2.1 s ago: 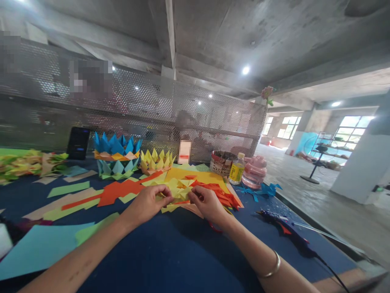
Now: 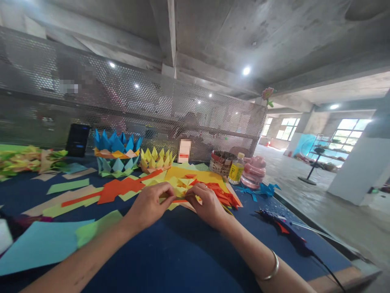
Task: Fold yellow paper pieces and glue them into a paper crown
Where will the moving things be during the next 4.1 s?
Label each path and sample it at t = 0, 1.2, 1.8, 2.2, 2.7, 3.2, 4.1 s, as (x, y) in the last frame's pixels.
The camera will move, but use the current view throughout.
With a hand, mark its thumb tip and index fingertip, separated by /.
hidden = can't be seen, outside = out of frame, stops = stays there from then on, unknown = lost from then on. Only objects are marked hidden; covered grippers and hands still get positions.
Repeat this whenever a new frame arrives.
folded yellow paper crown section: (180, 197) (179, 198) (180, 205) (180, 206) (178, 203) (180, 202) (179, 195)
left hand: (175, 195)/(173, 200) (176, 198)/(181, 188) (175, 204)/(176, 208) (174, 204)/(173, 210) (171, 200)/(170, 205) (172, 200)/(172, 204) (174, 194)/(177, 193)
right hand: (189, 196)/(186, 198) (184, 204)/(189, 206) (181, 210)/(186, 210) (183, 211)/(186, 213) (175, 215)/(186, 209) (179, 209)/(186, 210) (188, 196)/(186, 194)

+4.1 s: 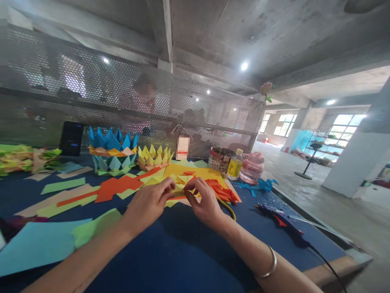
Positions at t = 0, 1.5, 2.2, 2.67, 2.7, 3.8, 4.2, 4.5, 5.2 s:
dark blue hot glue gun: (281, 219) (291, 223) (297, 211) (320, 195) (319, 195) (209, 184) (207, 187) (207, 190) (207, 191)
left hand: (173, 191)/(176, 190) (172, 192)/(176, 196) (172, 192)/(176, 195) (172, 192)/(175, 196) (172, 192)/(176, 195) (166, 183)/(170, 187) (166, 186)/(173, 189) stops
right hand: (187, 193)/(185, 191) (303, 224)/(303, 219) (295, 222)/(296, 220) (313, 197)/(306, 206) (310, 196)/(302, 203) (205, 192)/(204, 191) (203, 196)/(206, 200) stops

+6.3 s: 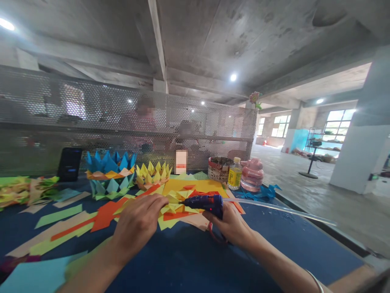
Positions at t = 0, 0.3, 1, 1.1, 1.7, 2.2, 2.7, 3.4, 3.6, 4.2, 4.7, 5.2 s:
dark blue hot glue gun: hidden hidden (290, 219) (287, 224) (292, 233) stops
folded yellow paper crown section: (172, 204) (171, 202) (167, 200) (165, 198) (164, 201) (166, 199) (168, 203) (167, 203) (167, 203) (166, 203) (166, 201) (168, 206)
small yellow paper piece: hidden hidden hidden hidden hidden hidden hidden hidden hidden (196, 216) (186, 223) (185, 209)
left hand: (159, 203)/(169, 202) (157, 202)/(166, 200) (159, 198)/(164, 199) (157, 196)/(161, 198) (157, 196)/(160, 199) (158, 198)/(162, 201) (161, 204)/(165, 207) (159, 202)/(162, 205) (159, 202)/(162, 205) (159, 202)/(163, 205) (158, 202)/(162, 205) (161, 206)/(165, 208)

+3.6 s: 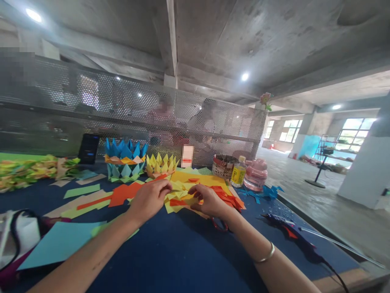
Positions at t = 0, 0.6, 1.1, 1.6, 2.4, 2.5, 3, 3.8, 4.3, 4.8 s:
folded yellow paper crown section: (175, 190) (174, 190) (174, 189) (175, 193) (178, 198) stops
small yellow paper piece: hidden (199, 205) (190, 211) (190, 198) (186, 196) (186, 197) (183, 202) stops
left hand: (168, 188)/(170, 191) (168, 189)/(171, 192) (167, 189)/(170, 192) (170, 192)/(173, 195) (178, 198)/(176, 201) (178, 198)/(175, 201) (179, 200)/(175, 203) (177, 201)/(175, 205) (178, 199)/(183, 188) (179, 205)/(182, 196)
right hand: (192, 207)/(189, 195) (193, 190)/(196, 192) (185, 215)/(193, 208) (194, 198)/(196, 204) (189, 199)/(190, 199) (190, 198)/(188, 199) (190, 199)/(186, 202) (186, 204)/(188, 207) (183, 205)/(187, 206) (183, 209)/(186, 209)

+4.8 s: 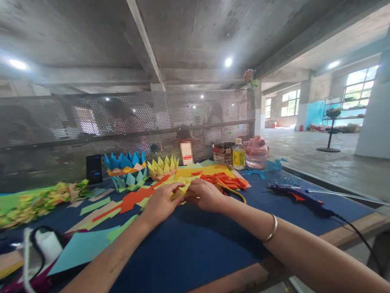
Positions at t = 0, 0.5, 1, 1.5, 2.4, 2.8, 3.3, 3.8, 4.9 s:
left hand: (183, 196)/(185, 187) (179, 195)/(180, 198) (182, 197)/(184, 197) (182, 196)/(182, 202) (178, 194)/(180, 197) (182, 195)/(184, 190) (180, 192)/(186, 190) (178, 190)/(184, 186) (178, 192)/(182, 198)
right hand: (187, 198)/(191, 198) (185, 202)/(191, 201) (190, 199)/(193, 200) (185, 202)/(192, 203) (186, 202)/(187, 196) (187, 198)/(189, 197) (185, 195)/(188, 187) (186, 191)/(188, 187) (184, 196)/(188, 193)

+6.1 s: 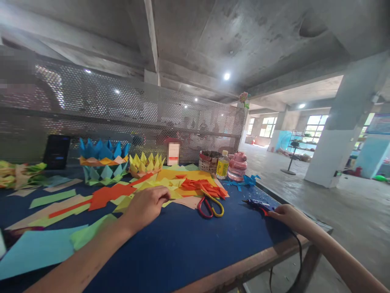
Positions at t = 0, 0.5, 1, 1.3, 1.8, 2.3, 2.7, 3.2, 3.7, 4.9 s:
dark blue hot glue gun: (264, 203) (266, 200) (229, 173) (195, 170) (194, 186) (192, 189) (191, 190) (193, 189) (194, 187) (264, 202)
folded yellow paper crown section: (172, 196) (173, 194) (170, 192) (167, 189) (168, 193) (167, 194) (168, 194) (167, 193) (166, 191) (164, 185)
left hand: (167, 197)/(171, 201) (166, 196)/(171, 201) (163, 194)/(167, 199) (157, 193)/(164, 196) (159, 193)/(164, 197) (156, 194)/(162, 198) (154, 195)/(162, 199) (153, 194)/(162, 198) (153, 192)/(160, 196) (155, 184)/(159, 187)

